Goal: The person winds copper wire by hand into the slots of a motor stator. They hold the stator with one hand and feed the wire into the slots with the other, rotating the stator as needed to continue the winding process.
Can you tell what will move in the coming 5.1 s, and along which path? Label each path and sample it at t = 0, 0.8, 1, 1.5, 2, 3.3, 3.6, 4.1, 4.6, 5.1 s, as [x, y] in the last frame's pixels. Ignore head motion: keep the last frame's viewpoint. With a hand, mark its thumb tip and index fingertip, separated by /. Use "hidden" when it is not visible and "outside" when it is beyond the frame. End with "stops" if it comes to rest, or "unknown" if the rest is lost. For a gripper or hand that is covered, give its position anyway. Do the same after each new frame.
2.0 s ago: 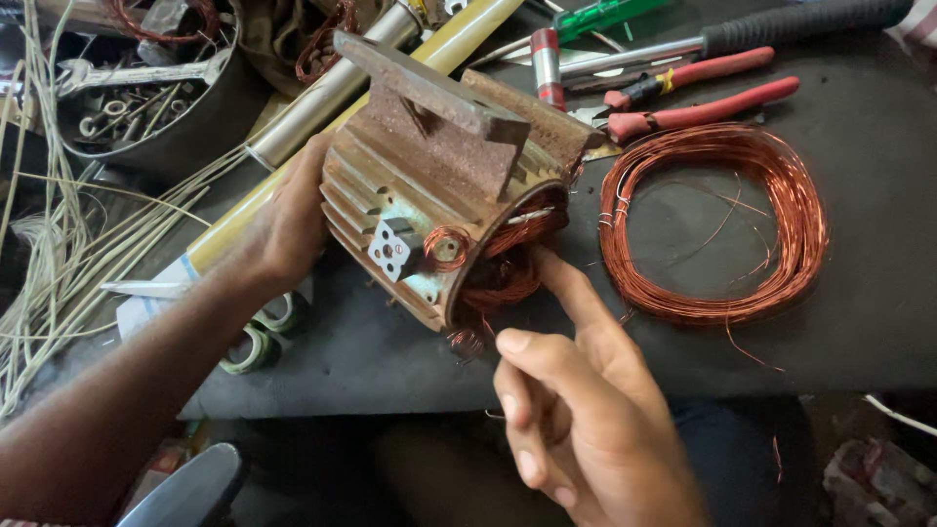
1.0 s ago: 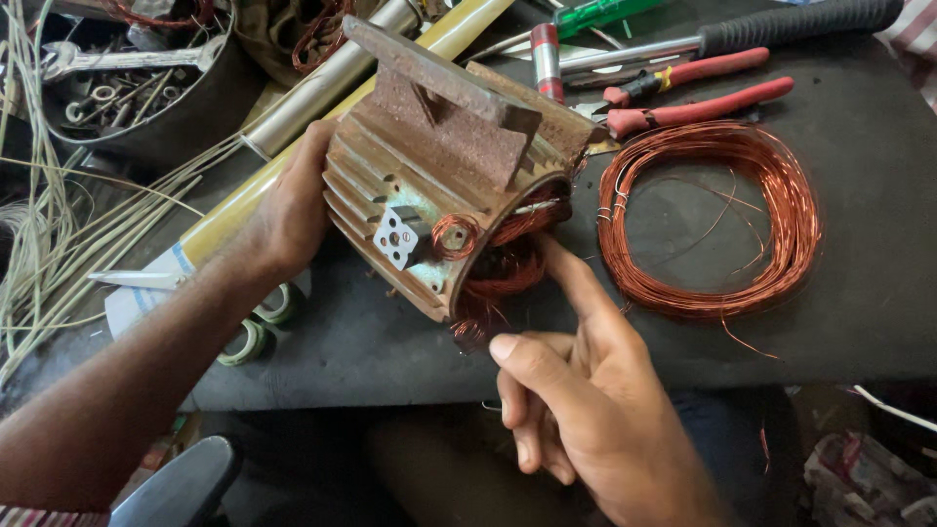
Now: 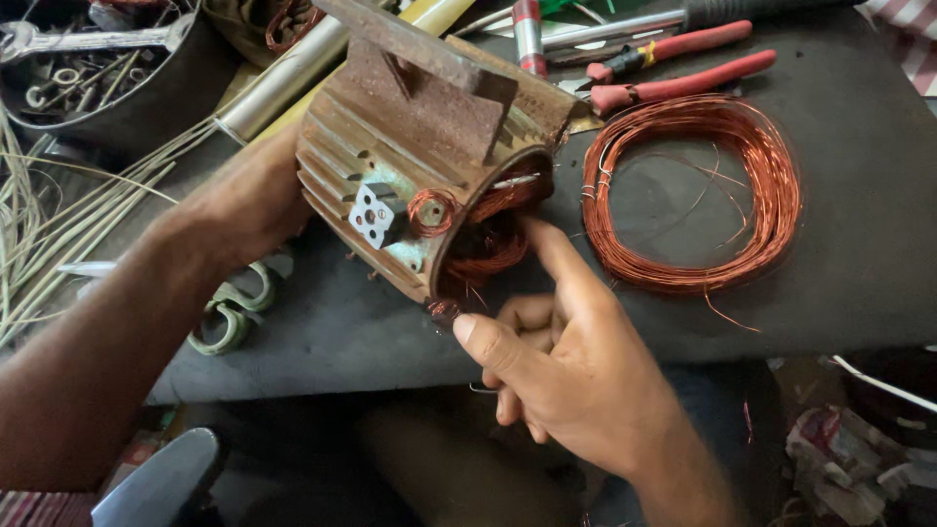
rusty finned motor stator with copper windings: [425, 164] [421, 160] [427, 162] [430, 162] [421, 187] [441, 167] [438, 163] [427, 151] [401, 145] [415, 150]
left hand: [347, 168]/[373, 137] [322, 92]/[359, 81] [315, 75]/[373, 96] [326, 77]/[381, 95] [361, 176]/[393, 153] [354, 160]/[382, 151] [370, 165]/[394, 129] [362, 170]/[375, 119] [329, 136]/[355, 120] [355, 167]/[371, 120]
right hand: [468, 330]/[512, 221] [454, 331]/[506, 215] [448, 330]/[468, 243] [445, 333]/[479, 275] [433, 325]/[442, 254] [432, 324]/[467, 239] [429, 322]/[472, 236] [418, 318]/[465, 228] [411, 322]/[462, 247] [426, 321]/[466, 244]

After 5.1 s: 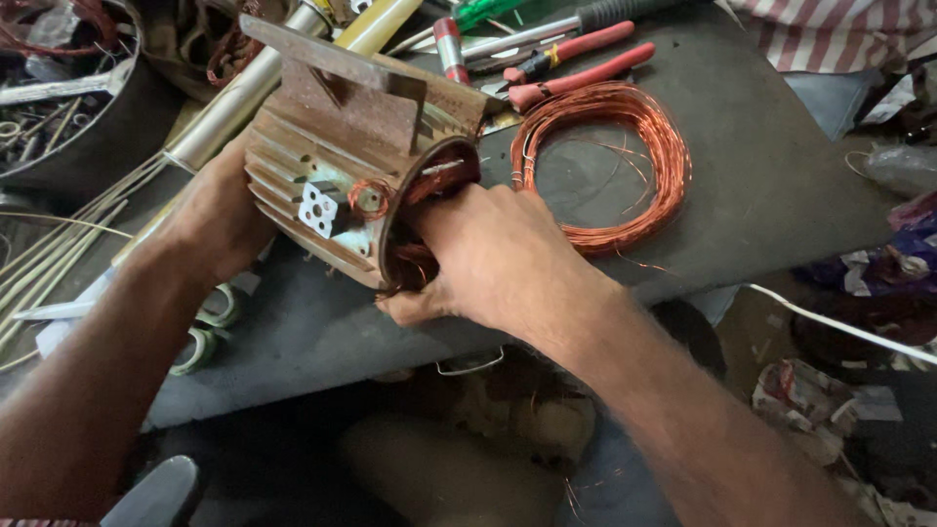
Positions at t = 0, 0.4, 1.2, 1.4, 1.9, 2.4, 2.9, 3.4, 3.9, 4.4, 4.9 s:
rusty finned motor stator with copper windings: [363, 161] [359, 159] [358, 150] [356, 155] [356, 154] [357, 154] [360, 156] [350, 157] [335, 154] [348, 155] [348, 156]
left hand: [309, 184]/[320, 140] [286, 132]/[320, 111] [252, 92]/[320, 94] [234, 79]/[317, 78] [213, 79]/[299, 72] [195, 105]/[305, 83] [239, 99]/[300, 88] [249, 4]/[299, 64] [247, 143]/[276, 160] [264, 140]/[301, 156] [284, 155]/[282, 182]
right hand: [393, 315]/[422, 241] [391, 306]/[426, 250] [425, 250]/[427, 204] [413, 252]/[422, 211] [410, 253]/[430, 195] [400, 232]/[420, 240] [408, 226]/[404, 240] [403, 222]/[406, 231] [394, 223]/[393, 221] [403, 225]/[406, 226] [400, 226]/[402, 224]

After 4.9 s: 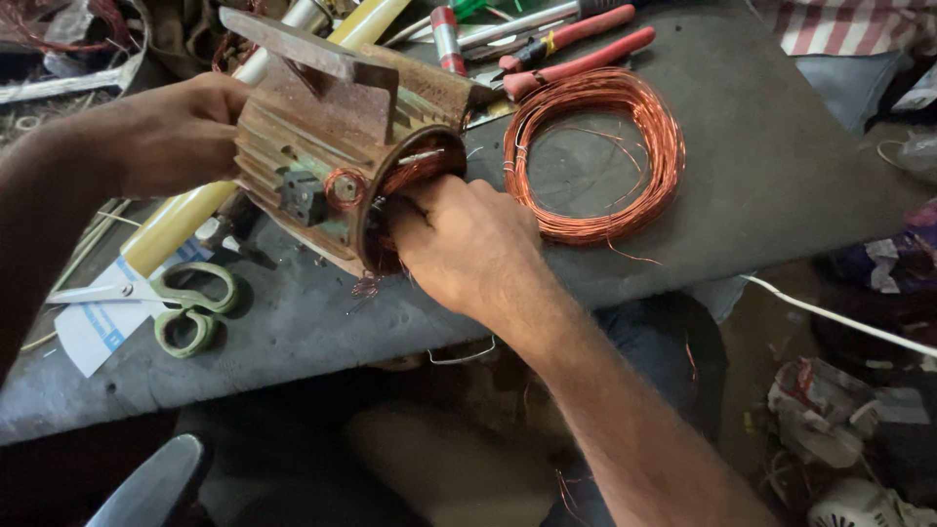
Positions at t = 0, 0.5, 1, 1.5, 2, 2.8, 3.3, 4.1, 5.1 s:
rusty finned motor stator with copper windings: [348, 146] [352, 150] [347, 149] [350, 149] [373, 155] [385, 151] [394, 145] [396, 148] [408, 166]
left hand: [287, 146]/[287, 173] [307, 137]/[324, 130] [301, 160]/[319, 133] [300, 158]/[319, 123] [320, 147]/[310, 126] [340, 132]/[333, 134] [349, 133]/[359, 145] [352, 144]/[355, 158] [371, 149]/[377, 160]
right hand: [396, 216]/[400, 214] [401, 215]/[409, 215] [394, 211]/[393, 198] [405, 218]/[406, 209] [425, 225]/[441, 225] [451, 261]/[467, 202] [455, 266]/[487, 193] [463, 276]/[447, 207] [458, 268]/[461, 241]

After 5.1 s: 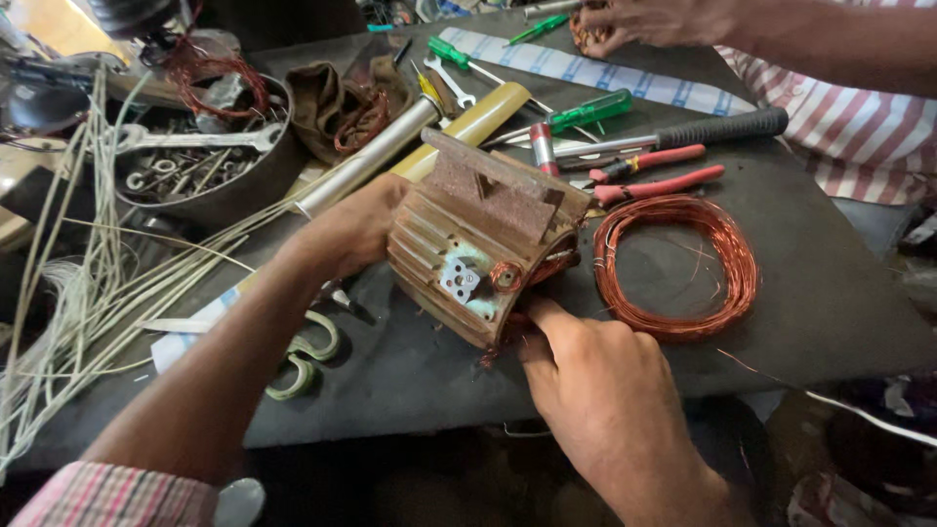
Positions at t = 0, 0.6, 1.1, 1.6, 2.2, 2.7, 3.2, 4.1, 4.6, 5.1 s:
rusty finned motor stator with copper windings: [483, 242] [467, 234] [467, 236] [471, 237] [450, 226] [440, 235] [448, 232] [456, 227] [452, 220] [452, 218]
left hand: [445, 221]/[444, 230] [430, 219]/[444, 223] [434, 221]/[442, 226] [435, 221]/[439, 228] [397, 211]/[403, 188] [378, 234]/[403, 227] [390, 226]/[404, 228] [411, 209]/[425, 217] [396, 207]/[412, 194] [349, 247]/[360, 207]
right hand: [529, 342]/[531, 317] [527, 339]/[512, 322] [527, 336]/[529, 333] [530, 346]/[546, 342] [519, 336]/[522, 331] [517, 333]/[512, 320] [520, 339]/[515, 330] [518, 342]/[516, 335] [525, 322]/[568, 233] [521, 321]/[565, 229]

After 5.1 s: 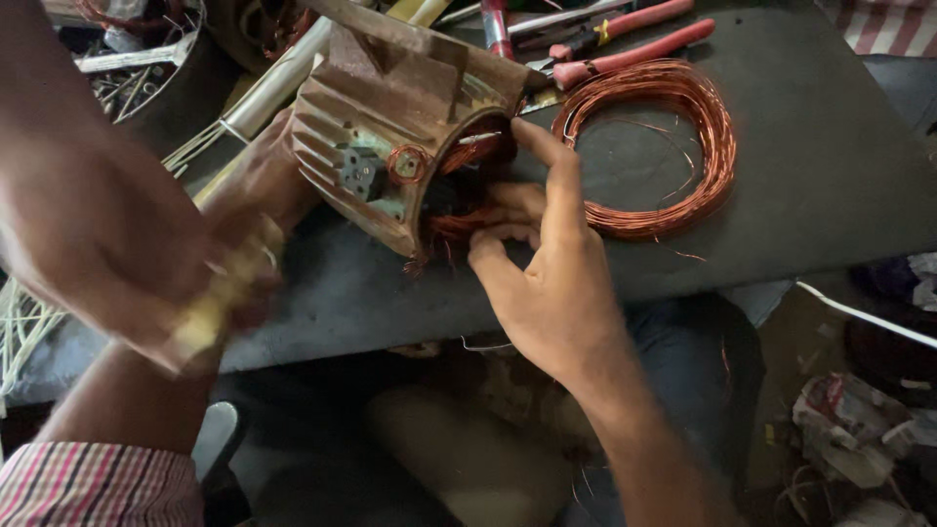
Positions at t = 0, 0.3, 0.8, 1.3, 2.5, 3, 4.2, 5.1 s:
left hand: [308, 174]/[314, 128] [321, 244]/[324, 203] [322, 231]/[332, 196] [429, 427]/[448, 457] [329, 190]/[346, 143] [327, 112]/[351, 101] [323, 99]/[355, 108] [288, 64]/[350, 67]
right hand: [479, 237]/[521, 127] [493, 233]/[532, 126] [503, 233]/[534, 128] [493, 236]/[530, 129] [480, 246]/[477, 165] [430, 498]/[412, 468] [477, 362]/[478, 352] [464, 234]/[465, 174]

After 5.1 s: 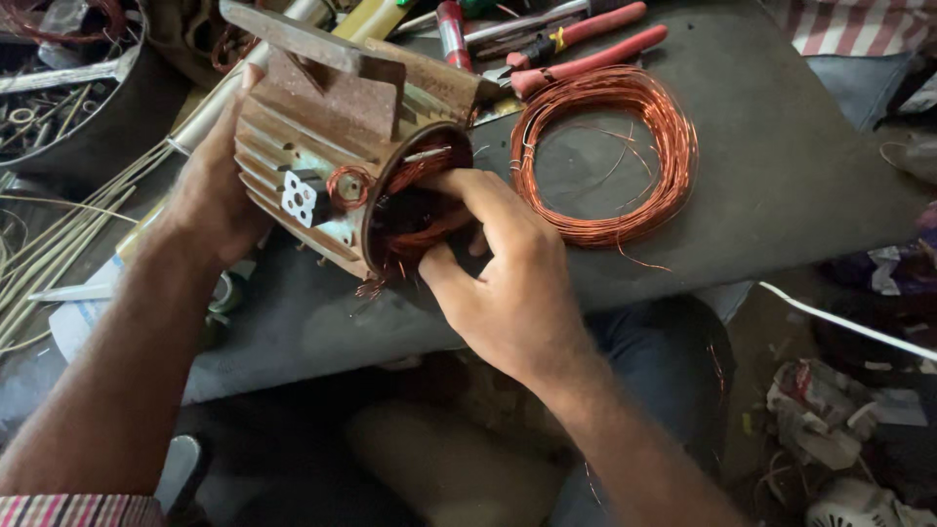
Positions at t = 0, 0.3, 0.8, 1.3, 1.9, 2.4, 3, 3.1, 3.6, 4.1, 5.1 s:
rusty finned motor stator with copper windings: [351, 146] [355, 149] [363, 153] [362, 144] [325, 143] [319, 147] [331, 150] [330, 153] [333, 150] [340, 151] [334, 144]
left hand: [241, 77]/[309, 78] [244, 77]/[307, 84] [234, 72]/[319, 89] [247, 77]/[316, 91] [249, 147]/[271, 139] [252, 137]/[258, 134] [287, 135]/[289, 151] [284, 138]/[292, 147] [284, 136]/[302, 117] [301, 157]/[316, 125] [304, 133]/[318, 138]
right hand: [431, 246]/[429, 185] [436, 246]/[427, 191] [439, 264]/[413, 226] [443, 262]/[418, 209] [439, 249]/[432, 180] [416, 220]/[426, 183] [415, 206]/[422, 177] [418, 205]/[420, 172] [400, 211]/[404, 203] [396, 198]/[403, 188] [409, 186]/[400, 186]

